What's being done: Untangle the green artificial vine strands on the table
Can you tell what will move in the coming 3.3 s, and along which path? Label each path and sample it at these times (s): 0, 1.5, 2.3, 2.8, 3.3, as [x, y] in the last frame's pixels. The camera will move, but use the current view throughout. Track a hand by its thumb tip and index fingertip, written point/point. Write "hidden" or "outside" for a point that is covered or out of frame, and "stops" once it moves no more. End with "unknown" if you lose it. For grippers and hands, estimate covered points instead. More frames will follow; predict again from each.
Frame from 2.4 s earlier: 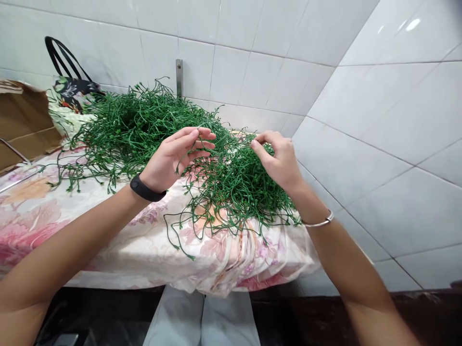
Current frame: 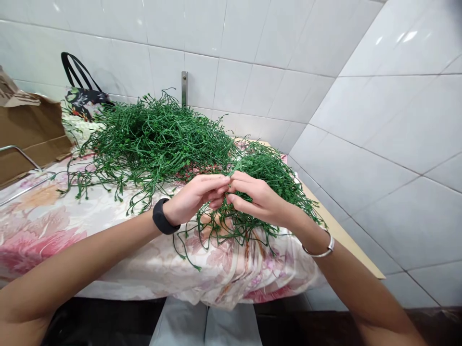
green artificial vine sprig: [229, 185] [236, 144] [338, 79] [273, 120] [254, 133]
left hand: [231, 177]/[218, 193] [197, 167]/[177, 179] [213, 178]/[214, 156] [218, 196]/[225, 183] [218, 194]/[221, 191]
right hand: [230, 197]/[231, 202] [244, 174]/[256, 133] [276, 148]/[293, 101] unknown

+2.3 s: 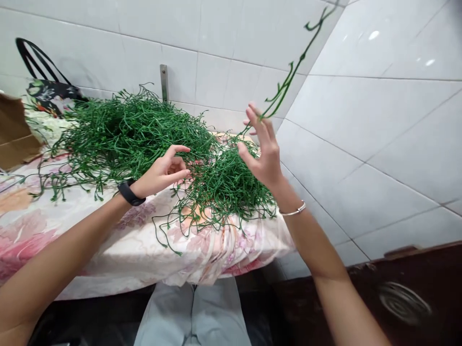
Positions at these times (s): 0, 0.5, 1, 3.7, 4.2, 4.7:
green artificial vine sprig: [285, 85] [246, 117] [233, 128] hidden hidden hidden
left hand: [191, 173]/[192, 152] [198, 188]/[204, 176] [198, 187]/[201, 184] [187, 165]/[191, 154] [170, 149]/[174, 134] [123, 103]/[166, 108]

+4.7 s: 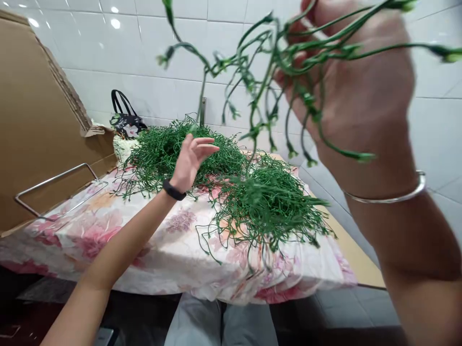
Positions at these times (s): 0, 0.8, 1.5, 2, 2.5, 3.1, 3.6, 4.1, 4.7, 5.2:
tangled bunch of green vine sprigs: [278, 67] [169, 165] hidden hidden hidden hidden hidden hidden hidden hidden
left hand: [194, 140]/[217, 140] [183, 158]/[183, 152] [229, 185]/[243, 174] [241, 215]/[254, 201] [233, 202]/[240, 182] [223, 190]/[226, 168] [225, 208]/[239, 180] [252, 194]/[251, 184] [237, 191]/[235, 185] [233, 190]/[235, 187]
right hand: [325, 15]/[307, 2] [235, 184]/[230, 178] [241, 179]/[241, 174] [256, 178]/[254, 172] [260, 180]/[257, 179] [250, 183]/[253, 182] [245, 191]/[245, 193] [256, 186]/[257, 188] [244, 190]/[243, 188] [250, 184]/[245, 182]

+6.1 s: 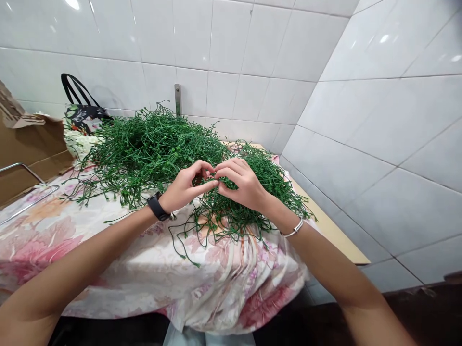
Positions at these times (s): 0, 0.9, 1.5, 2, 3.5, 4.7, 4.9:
small pile of green vines: [249, 197] [249, 197] [249, 197] [249, 197] [250, 180] [257, 182] [257, 182]
left hand: [216, 183]/[215, 174] [207, 175]/[205, 178] [211, 176]/[209, 177] [212, 180]/[212, 177] [195, 163]/[195, 163] [200, 168]/[201, 170] [209, 176]/[211, 178]
right hand: [220, 180]/[216, 180] [254, 150]/[255, 155] [228, 170]/[225, 166] [226, 174]/[223, 172] [200, 202]/[189, 198] [233, 159]/[221, 160] [234, 160]/[224, 160]

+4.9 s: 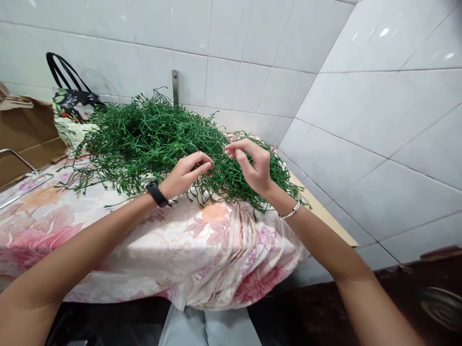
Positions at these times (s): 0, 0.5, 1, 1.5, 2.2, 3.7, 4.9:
green artificial vine sprig: hidden [216, 170] [217, 181] [215, 183] [211, 174] [215, 183] [210, 180]
left hand: [212, 164]/[213, 167] [212, 167]/[215, 168] [215, 173]/[211, 179] [211, 172]/[208, 180] [208, 155]/[218, 165] [213, 181]/[208, 186] [215, 183]/[216, 157]
right hand: [238, 148]/[227, 148] [221, 171]/[223, 172] [224, 169]/[225, 174] [224, 168]/[227, 176] [213, 178]/[216, 174] [215, 179]/[219, 184] [216, 183]/[217, 182]

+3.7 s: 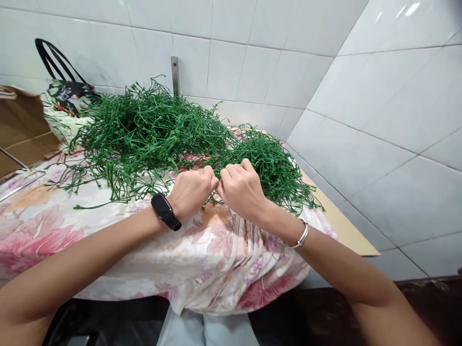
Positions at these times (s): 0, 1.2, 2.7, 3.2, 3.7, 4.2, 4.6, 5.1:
green artificial vine sprig: [217, 183] [211, 179] [217, 169] [216, 178] [216, 184] [219, 166] [219, 177] [219, 172]
left hand: [215, 180]/[209, 185] [216, 184]/[218, 153] [214, 174]/[214, 169] [215, 174]/[209, 176] [212, 176]/[203, 187] [212, 161]/[212, 172] [222, 176]/[220, 177] [222, 183]/[221, 169]
right hand: [216, 178]/[222, 183] [217, 183]/[219, 182] [223, 173]/[229, 174] [219, 177]/[222, 184] [227, 173]/[233, 184] [234, 161]/[229, 167] [206, 194]/[214, 180] [222, 178]/[224, 178]

